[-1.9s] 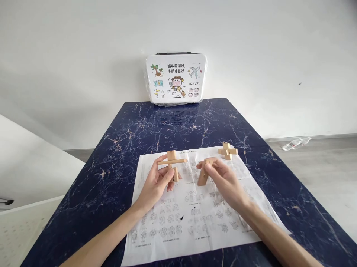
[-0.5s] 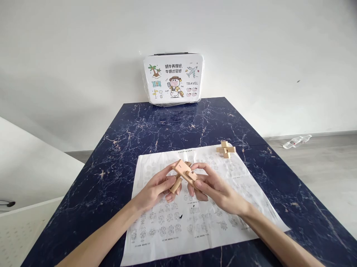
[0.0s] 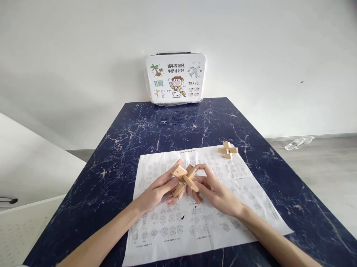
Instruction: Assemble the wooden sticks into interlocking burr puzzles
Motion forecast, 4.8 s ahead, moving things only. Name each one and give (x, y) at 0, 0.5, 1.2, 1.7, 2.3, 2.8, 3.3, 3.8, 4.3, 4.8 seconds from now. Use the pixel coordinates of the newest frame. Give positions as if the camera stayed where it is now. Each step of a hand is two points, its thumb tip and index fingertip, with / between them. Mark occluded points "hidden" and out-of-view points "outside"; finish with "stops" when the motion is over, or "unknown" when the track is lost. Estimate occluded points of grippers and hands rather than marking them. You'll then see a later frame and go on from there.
flat slotted wooden piece with red mark: (186, 179) (178, 184) (183, 165) (187, 163) (212, 146) stops
flat wooden piece with side notch: (181, 187) (173, 175) (180, 171) (182, 165) (212, 146) stops
flat wooden piece with oval slot: (190, 172) (184, 174) (190, 163) (191, 161) (212, 146) stops
left hand: (179, 178)/(185, 160) (173, 172)/(178, 164) (171, 170)/(174, 167) (172, 167)/(173, 166) (175, 169)/(176, 171) (189, 184)/(188, 189) (188, 183)/(186, 190) (188, 182)/(186, 190) stops
right hand: (193, 179)/(193, 179) (187, 182)/(189, 195) (190, 175)/(187, 184) (194, 171)/(192, 183) (197, 164)/(194, 172) (187, 179)/(188, 187) (187, 178)/(188, 188) (186, 179)/(188, 188) (187, 179)/(188, 188) (188, 177)/(189, 184)

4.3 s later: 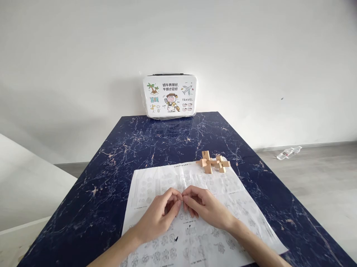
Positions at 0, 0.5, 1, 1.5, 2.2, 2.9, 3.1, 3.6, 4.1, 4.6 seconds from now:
pale wooden burr puzzle of square notched sticks: (221, 164) (221, 164) (221, 163) (221, 162) (197, 175) (181, 196) (180, 195) stops
left hand: (184, 200)/(182, 208) (184, 201)/(183, 206) (183, 202)/(183, 207) (183, 202)/(184, 207) (179, 199)/(179, 192) (187, 213)/(183, 183) (187, 209)/(182, 182) (187, 209)/(182, 184) (187, 213)/(183, 187) (183, 208)/(181, 183)
right hand: (182, 197)/(184, 207) (184, 195)/(184, 203) (220, 162)/(215, 170) (221, 162)/(219, 168) (198, 184)/(202, 196) (190, 203)/(188, 201) (190, 198)/(186, 192) (190, 197)/(186, 193) (190, 199)/(186, 195) (189, 200)/(185, 194)

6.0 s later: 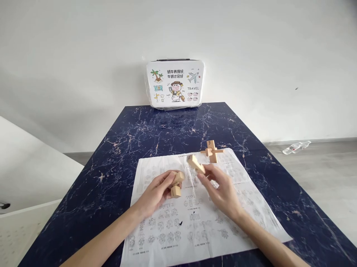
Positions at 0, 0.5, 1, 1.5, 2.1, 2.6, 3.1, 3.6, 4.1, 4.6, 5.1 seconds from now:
pale wooden burr puzzle of square notched sticks: (177, 183) (180, 178) (182, 180) (187, 174) (185, 176) (182, 196) (150, 164) (143, 167) stops
flat slotted wooden piece with red mark: (212, 151) (212, 151) (212, 151) (212, 151) (212, 151) (212, 151) (212, 151) (210, 151) (210, 152) (190, 174) (181, 190)
flat wooden piece with side notch: (212, 151) (212, 151) (212, 151) (212, 151) (212, 151) (212, 151) (212, 151) (211, 149) (210, 150) (191, 171) (179, 184)
flat wooden piece with oval slot: (212, 152) (212, 152) (212, 152) (212, 152) (212, 152) (212, 152) (212, 152) (209, 153) (210, 152) (190, 171) (175, 187)
left hand: (176, 173)/(183, 176) (179, 178)/(183, 170) (180, 187)/(179, 159) (178, 183)/(183, 175) (181, 189)/(189, 183) (193, 206)/(196, 187) (159, 166)/(156, 159) (180, 192)/(185, 185) (180, 193)/(186, 190) (185, 200)/(179, 166) (187, 211)/(182, 170)
right hand: (199, 176)/(196, 174) (192, 184)/(190, 183) (190, 185)/(194, 191) (198, 174)/(200, 178) (192, 181)/(190, 172) (193, 181)/(185, 182) (193, 180)/(188, 183) (211, 161)/(211, 151) (217, 155)/(216, 152) (204, 169)/(207, 183) (193, 187)/(190, 190)

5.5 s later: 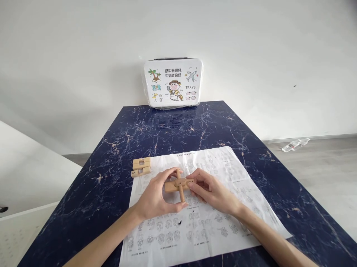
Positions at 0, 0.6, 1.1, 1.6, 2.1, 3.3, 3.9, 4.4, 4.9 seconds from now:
flat slotted wooden piece with red mark: (181, 188) (182, 189) (178, 187) (181, 189) (180, 190) (163, 166) stops
flat wooden piece with side notch: (179, 182) (178, 184) (173, 178) (172, 182) (167, 186) (182, 166) (174, 178) (175, 181) (173, 182)
flat wooden piece with oval slot: (176, 186) (184, 185) (183, 178) (185, 183) (181, 187) (186, 172) (186, 180) (185, 187) (188, 188)
left hand: (186, 206)/(181, 169) (184, 206)/(184, 173) (180, 199)/(179, 168) (185, 207)/(184, 169) (182, 214)/(179, 167) (163, 168)/(163, 154) (178, 185)/(183, 186) (181, 183)/(178, 191) (175, 179)/(174, 185)
right hand: (189, 182)/(188, 185) (191, 182)/(188, 180) (186, 187)/(184, 191) (187, 191)/(193, 200) (185, 193)/(188, 200) (191, 179)/(197, 187) (185, 190)/(194, 197) (183, 191)/(185, 191) (186, 189)/(192, 194)

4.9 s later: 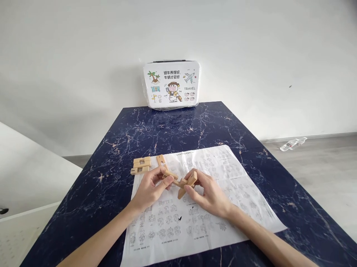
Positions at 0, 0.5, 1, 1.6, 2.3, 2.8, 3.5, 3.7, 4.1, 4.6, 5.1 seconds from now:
flat wooden piece with side notch: (173, 179) (175, 181) (177, 180) (177, 185) (167, 181) (166, 176) (162, 177) (160, 177) (157, 171) stops
flat wooden piece with oval slot: (188, 185) (190, 189) (194, 189) (192, 199) (185, 168) (177, 170) (168, 173) (165, 173) (163, 170) stops
left hand: (175, 177)/(175, 182) (177, 179)/(177, 185) (177, 178)/(176, 185) (175, 182)/(175, 192) (163, 164)/(162, 173) (182, 186)/(170, 155) (179, 182)/(173, 159) (176, 178)/(170, 160) (192, 210)/(201, 181) (191, 208)/(200, 181) (191, 206)/(199, 181)
right hand: (185, 186)/(192, 190) (184, 192)/(186, 185) (186, 192)/(190, 185) (196, 199)/(189, 194) (189, 176)/(185, 164) (187, 184)/(179, 173) (186, 192)/(173, 176) (187, 189)/(174, 173) (189, 192)/(182, 199) (189, 194)/(183, 201) (190, 194)/(184, 203)

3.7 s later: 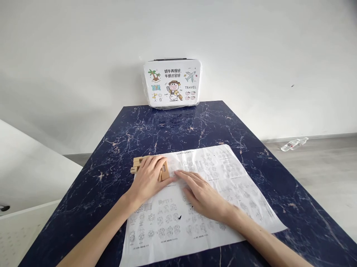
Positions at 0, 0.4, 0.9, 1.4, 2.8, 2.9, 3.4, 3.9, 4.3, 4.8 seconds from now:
pale wooden burr puzzle of square notched sticks: (137, 164) (137, 164) (137, 164) (137, 164) (137, 164) (137, 164) (137, 164) (134, 166) (149, 166) (195, 174)
left hand: (175, 177)/(170, 159) (191, 210)/(201, 181) (190, 208)/(199, 181) (191, 205)/(199, 181) (186, 201)/(198, 185) (185, 200)/(197, 186) (143, 169)/(140, 152) (140, 170)/(135, 157) (152, 170)/(145, 155) (201, 179)/(190, 161)
right hand: (186, 189)/(174, 172) (188, 192)/(181, 199) (189, 193)/(182, 201) (189, 193)/(183, 202) (189, 193)/(182, 201) (188, 192)/(182, 201) (188, 187)/(178, 188) (189, 186)/(181, 187) (189, 182)/(183, 182) (199, 165)/(193, 158)

